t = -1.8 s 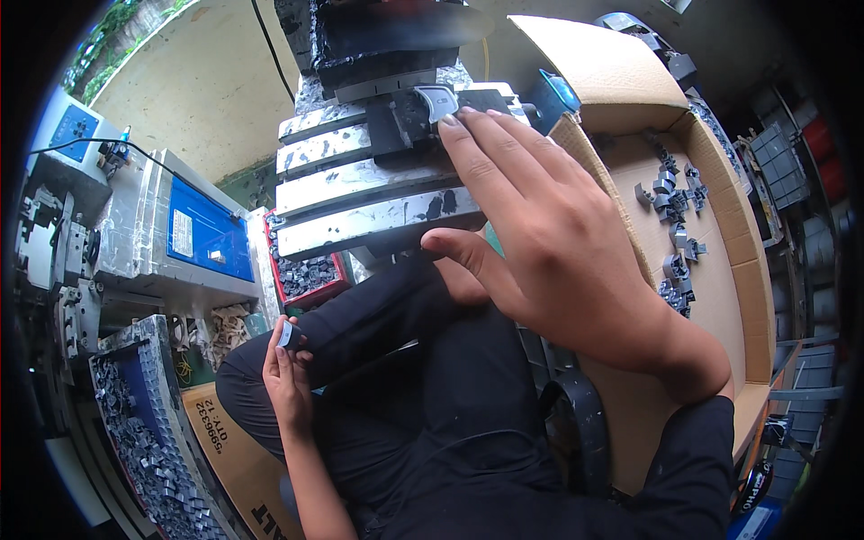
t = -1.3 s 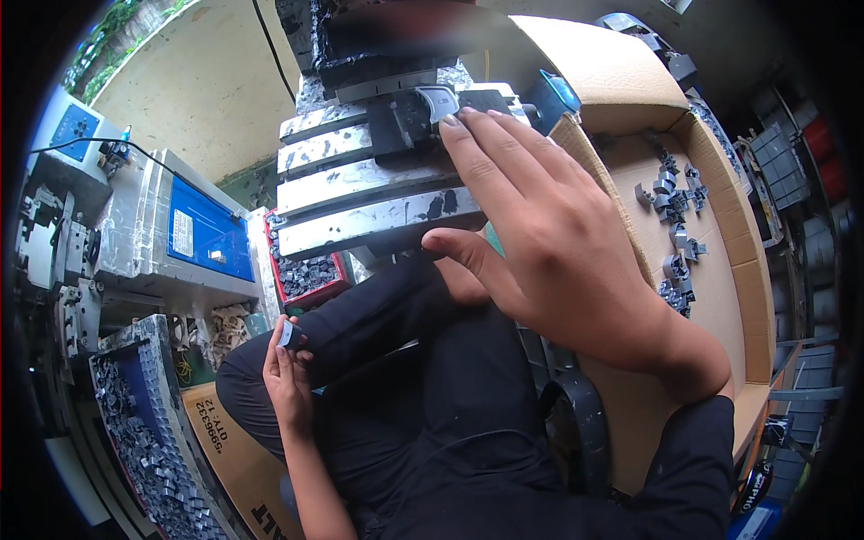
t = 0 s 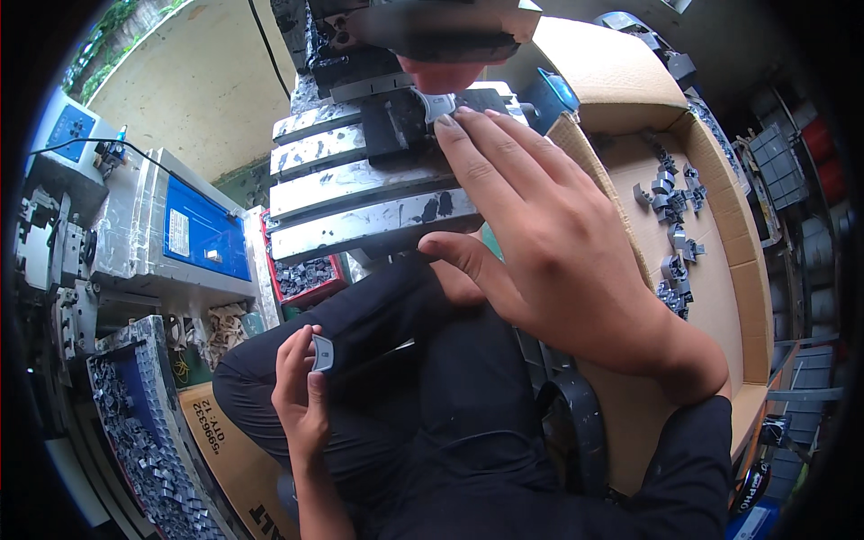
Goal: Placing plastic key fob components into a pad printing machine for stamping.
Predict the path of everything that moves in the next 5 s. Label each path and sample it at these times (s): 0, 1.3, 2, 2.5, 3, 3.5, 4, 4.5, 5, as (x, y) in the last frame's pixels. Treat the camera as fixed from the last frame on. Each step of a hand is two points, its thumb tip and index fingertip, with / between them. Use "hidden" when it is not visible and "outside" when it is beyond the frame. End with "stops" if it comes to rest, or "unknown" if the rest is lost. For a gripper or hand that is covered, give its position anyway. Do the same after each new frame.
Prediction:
gray plastic key fob button: (437, 105) (427, 96) (385, 425) (398, 426) (386, 420) (390, 419) hidden hidden hidden
gray plastic key fob button: (321, 354) (476, 84) hidden hidden (438, 105) stops
left hand: (318, 366)/(305, 323) (436, 141)/(402, 72) (387, 462)/(403, 373) (400, 461)/(418, 382) (390, 444)/(398, 379) (389, 442)/(400, 377) unknown
right hand: (444, 241)/(462, 130) (497, 104)/(475, 63) (513, 67)/(505, 47) (471, 98)/(450, 67) (478, 201)/(465, 110) (463, 211)/(452, 126) (456, 217)/(455, 124) stops

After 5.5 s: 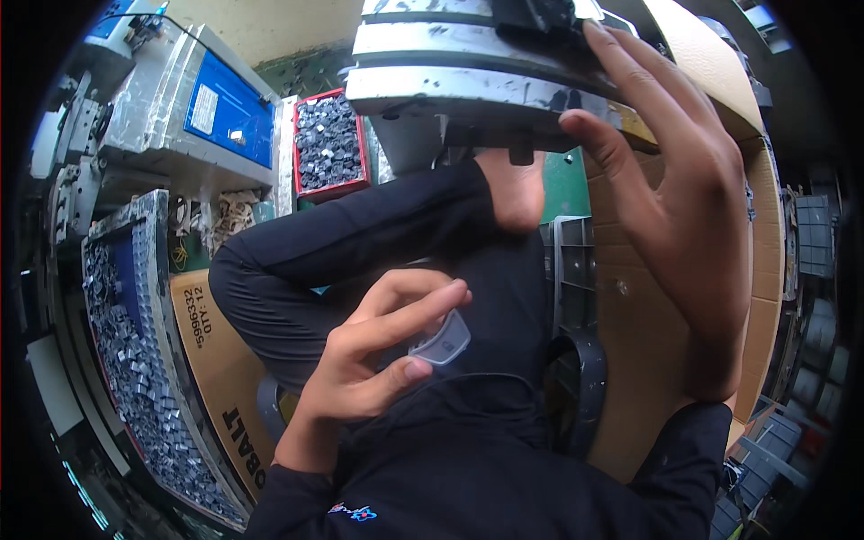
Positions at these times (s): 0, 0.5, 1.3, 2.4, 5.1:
gray plastic key fob button: (443, 340) (445, 351) (437, 361) (460, 364) hidden
gray plastic key fob button: (586, 11) (586, 11) (586, 11) (586, 11) (457, 352)
left hand: (436, 374)/(459, 288) (442, 393)/(464, 295) (431, 409)/(465, 306) (456, 426)/(449, 306) (424, 397)/(485, 276)
right hand: (585, 116)/(585, 29) (595, 122)/(589, 40) (565, 121)/(556, 38) (576, 121)/(598, 41) (595, 9)/outside

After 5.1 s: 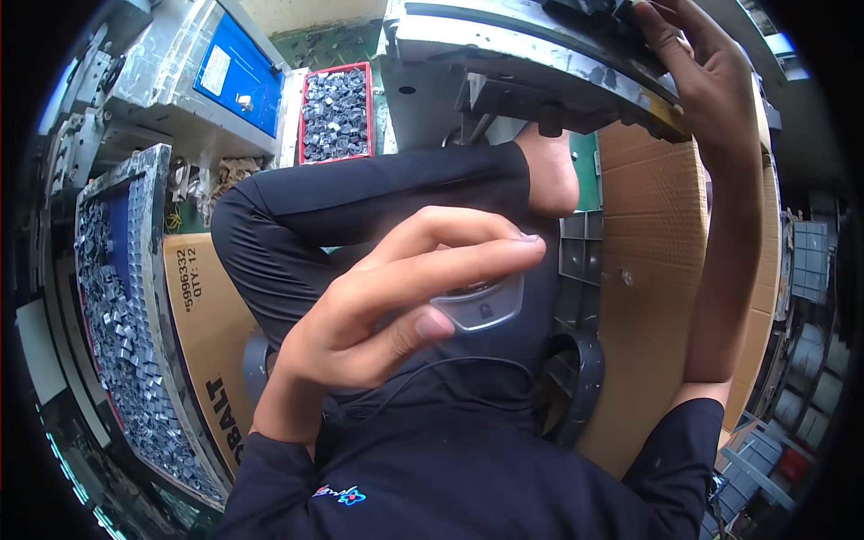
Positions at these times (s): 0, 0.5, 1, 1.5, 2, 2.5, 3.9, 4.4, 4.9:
gray plastic key fob button: (482, 305) (434, 243) hidden hidden hidden hidden hidden hidden hidden
left hand: (449, 349)/(508, 236) (409, 255)/(443, 180) (304, 146)/(297, 121) (341, 161)/(329, 148) (327, 167)/(322, 158) (340, 158)/(320, 163) stops
right hand: (627, 5)/outside (618, 18)/outside (658, 76)/(677, 44) (609, 96)/(643, 83) (587, 105)/(636, 84) (588, 122)/(634, 89) stops

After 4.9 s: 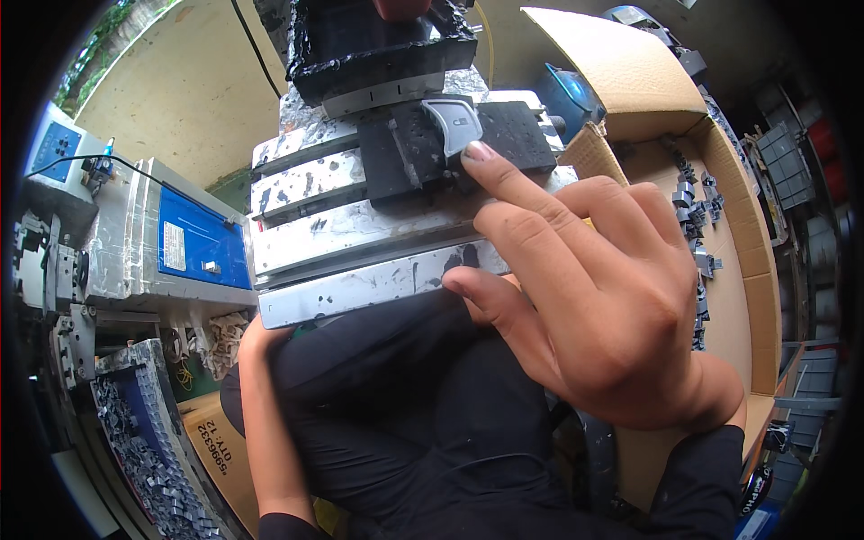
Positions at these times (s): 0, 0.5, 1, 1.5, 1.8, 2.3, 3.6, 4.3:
left hand: (311, 306)/(298, 307) (312, 308)/(297, 300) (312, 307)/(297, 302) (254, 258)/(254, 241) (246, 233)/(232, 166) (365, 200)/(365, 164) (363, 185)/(352, 155) (378, 194)/(358, 153)

